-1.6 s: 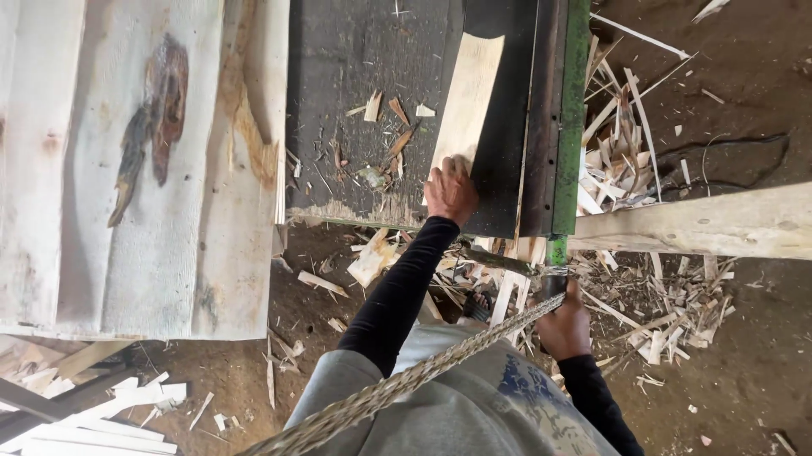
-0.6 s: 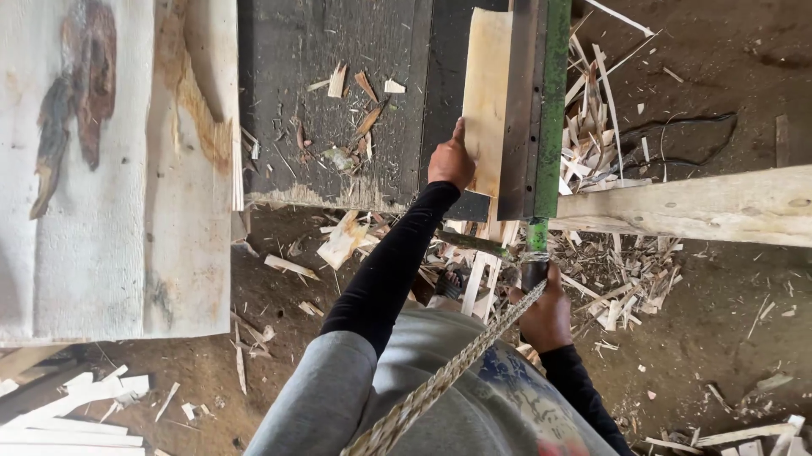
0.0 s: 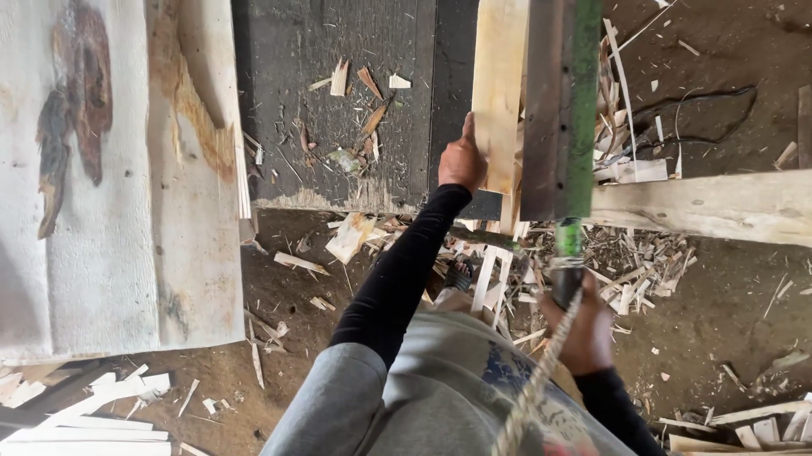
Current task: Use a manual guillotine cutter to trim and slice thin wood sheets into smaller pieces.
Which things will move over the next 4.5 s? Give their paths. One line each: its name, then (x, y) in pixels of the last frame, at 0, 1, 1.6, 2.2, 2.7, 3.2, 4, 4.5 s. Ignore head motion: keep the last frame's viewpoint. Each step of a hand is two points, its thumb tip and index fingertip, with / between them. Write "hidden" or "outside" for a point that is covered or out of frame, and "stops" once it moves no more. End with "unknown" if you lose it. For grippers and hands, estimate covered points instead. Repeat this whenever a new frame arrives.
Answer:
green guillotine blade arm with handle: (568, 114) (574, 93) (584, 125) stops
short tan veneer piece: (499, 95) (429, 167) (364, 308) outside outside stops
long veneer strip with a red knot: outside outside outside outside outside outside outside (8, 33)
left hand: (482, 152)/(465, 109) (378, 182)/(388, 158) (395, 276)/(388, 248) outside (193, 274)/(159, 252) (122, 259)/(94, 245) outside/(26, 253) (160, 296)/(169, 268)
right hand: (539, 294)/(560, 275) (533, 288)/(556, 271) (508, 253)/(504, 245) (401, 218)/(398, 197) unknown

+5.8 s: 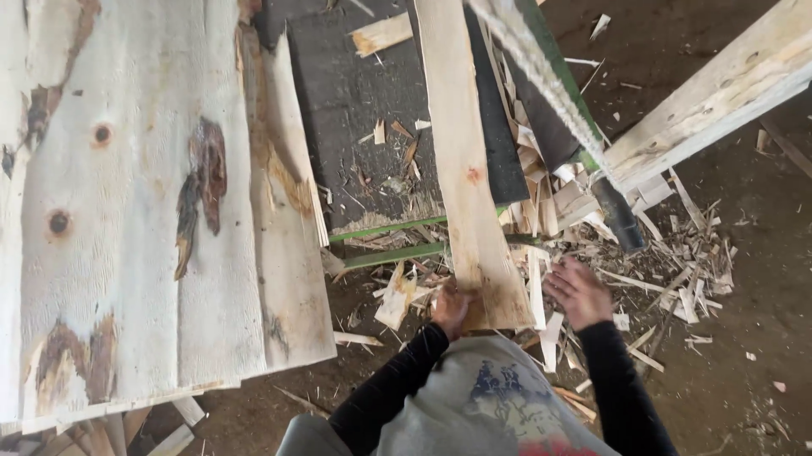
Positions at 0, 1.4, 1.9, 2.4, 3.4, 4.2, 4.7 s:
green guillotine blade arm with handle: (548, 76) (547, 27) (536, 47) (528, 51) (539, 40) (531, 25) (535, 23)
long veneer strip with a red knot: (462, 139) (490, 79) (495, 76) (486, 59) (467, 68) (458, 47) (464, 97)
left hand: (469, 301)/(478, 292) (516, 213)/(501, 194) (515, 206)/(496, 195) (512, 166)/(492, 160) (465, 205)/(448, 192) (468, 180)/(461, 171) (475, 224)/(469, 215)
right hand: (576, 267)/(568, 257) (610, 209)/(610, 173) (586, 224)/(591, 205) (580, 222)/(589, 201) (593, 216)/(597, 200) (586, 220)/(590, 198) (586, 218)/(595, 202)

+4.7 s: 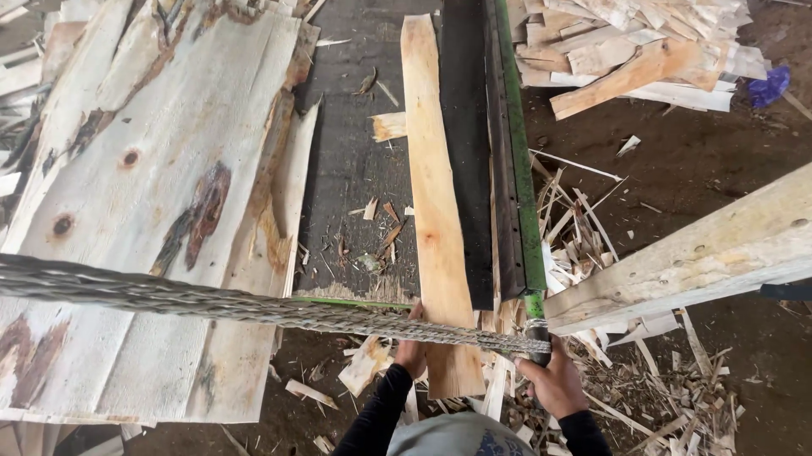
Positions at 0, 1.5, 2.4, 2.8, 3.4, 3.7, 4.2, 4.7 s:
green guillotine blade arm with handle: (514, 146) (478, 153) (468, 154) (480, 153) (494, 162) (495, 166) (506, 165) (499, 173)
long veneer strip with a red knot: (433, 196) (472, 210) (468, 212) (476, 204) (473, 213) (477, 209) (478, 185) (478, 184)
left hand: (423, 318)/(424, 304) (457, 347)/(449, 313) (451, 348)/(443, 324) (462, 326)/(453, 303) (466, 332)/(458, 313) (468, 324)/(455, 304) (473, 279)/(460, 255) (478, 270)/(462, 244)
right hand: (516, 357)/(535, 339) (521, 346)/(524, 330) (511, 353)/(518, 339) (519, 351)/(527, 342) (508, 364)/(518, 353) (510, 359)/(524, 350) (521, 365)/(533, 344) (513, 358)/(531, 346)

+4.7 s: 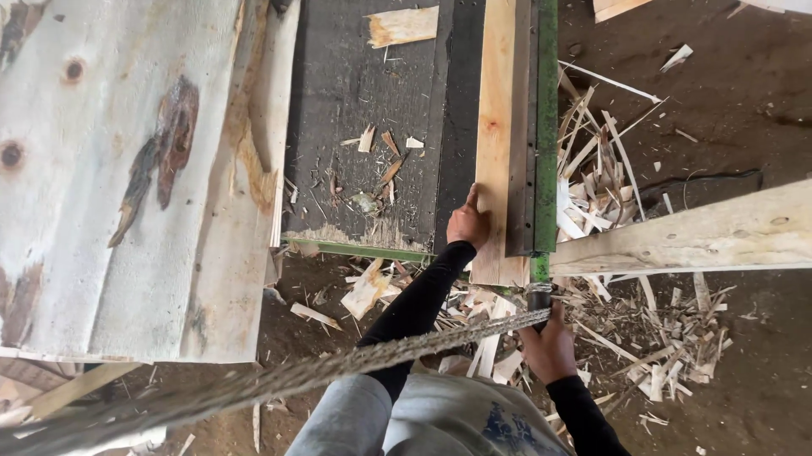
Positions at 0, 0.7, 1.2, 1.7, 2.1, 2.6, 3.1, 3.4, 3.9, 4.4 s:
green guillotine blade arm with handle: (538, 120) (544, 142) (580, 151) stops
long veneer strip with a red knot: (496, 108) (491, 106) (474, 135) (471, 154) (447, 124) (444, 122) (451, 106) (431, 101) (407, 107) (430, 159)
long narrow veneer offcut: hidden (515, 188) (515, 188) (516, 270) (525, 250) (584, 260) (660, 196) (636, 83) (249, 92) (249, 92)
left hand: (488, 214)/(471, 182) (477, 216)/(464, 195) (456, 247)/(451, 257) (444, 285)/(451, 281) (399, 264)/(407, 254) (428, 264)/(403, 244) (445, 270)/(409, 235) (396, 268)/(401, 253) (352, 302)/(356, 289) (402, 295)/(402, 275)
right hand: (520, 319)/(540, 305) (524, 329)/(539, 309) (530, 312)/(523, 309) (477, 313)/(473, 312) (515, 348)/(506, 338) (533, 351)/(521, 348) (600, 319)/(588, 305) (603, 226)/(588, 206) (539, 188)/(532, 150) (581, 294)/(578, 290)

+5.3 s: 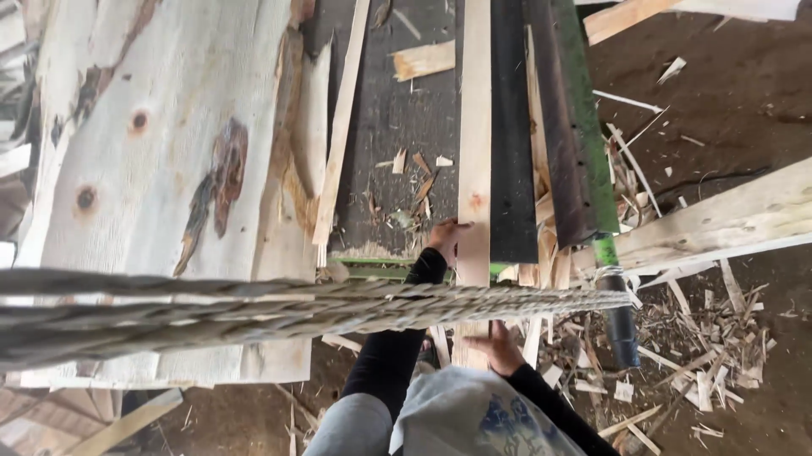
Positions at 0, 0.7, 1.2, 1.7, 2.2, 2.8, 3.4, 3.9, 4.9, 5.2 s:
green guillotine blade arm with handle: (571, 114) (571, 114) (571, 114) (554, 124) (548, 135) (566, 145) (560, 133) (531, 80) (552, 73) (552, 73)
long veneer strip with a red knot: (476, 152) (411, 144) (304, 184) (279, 215) (242, 194) (265, 184) (247, 172) (368, 197) (357, 192) (314, 193)
left hand: (472, 223)/(474, 219) (346, 229)/(350, 219) (330, 229)/(340, 226) (289, 205)/(300, 198) (251, 194)/(247, 191) (266, 185)/(266, 182) (254, 182)/(254, 174) (373, 262)/(356, 256) (401, 285)/(396, 279) (389, 302)/(383, 297)
right hand: (467, 340)/(475, 321) (479, 326)/(478, 313) (506, 322)/(500, 325) (631, 343)/(598, 325) (560, 307)/(571, 281) (591, 300)/(598, 286) (589, 323)/(593, 325) (568, 301)/(567, 295) (489, 361)/(493, 344) (468, 347)/(465, 344)

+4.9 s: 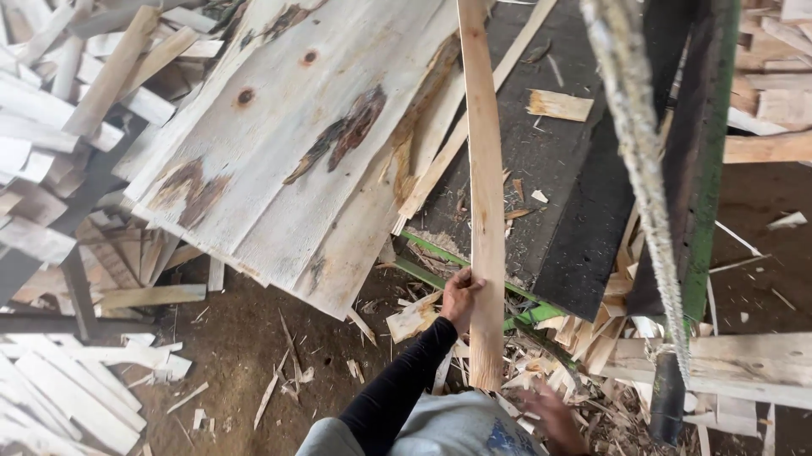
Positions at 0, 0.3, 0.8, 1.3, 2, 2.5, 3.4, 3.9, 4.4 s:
green guillotine blade arm with handle: (695, 158) (695, 158) (695, 158) (695, 158) (695, 158) (695, 158) (695, 158) (729, 162) (729, 169)
long veneer strip with a red knot: (486, 184) (443, 170) (261, 202) hidden hidden hidden hidden hidden hidden
long narrow veneer offcut: (496, 82) (496, 82) (496, 82) (496, 82) (536, 55) (564, 135) (634, 203) (647, 206) (651, 197)
left hand: (483, 280)/(481, 273) (472, 287)/(468, 280) (321, 274)/(303, 262) (405, 286)/(408, 277) (433, 197)/(430, 185) (485, 283)/(488, 294) (517, 372)/(526, 335) (528, 368)/(532, 333) (551, 352)/(552, 316)
right hand: (531, 387)/(534, 377) (504, 370)/(500, 367) (400, 323)/(396, 294) (453, 333)/(452, 322) (505, 386)/(506, 380) (525, 313)/(513, 305) (543, 323)/(546, 310) (650, 362)/(659, 343) (665, 365)/(670, 353)

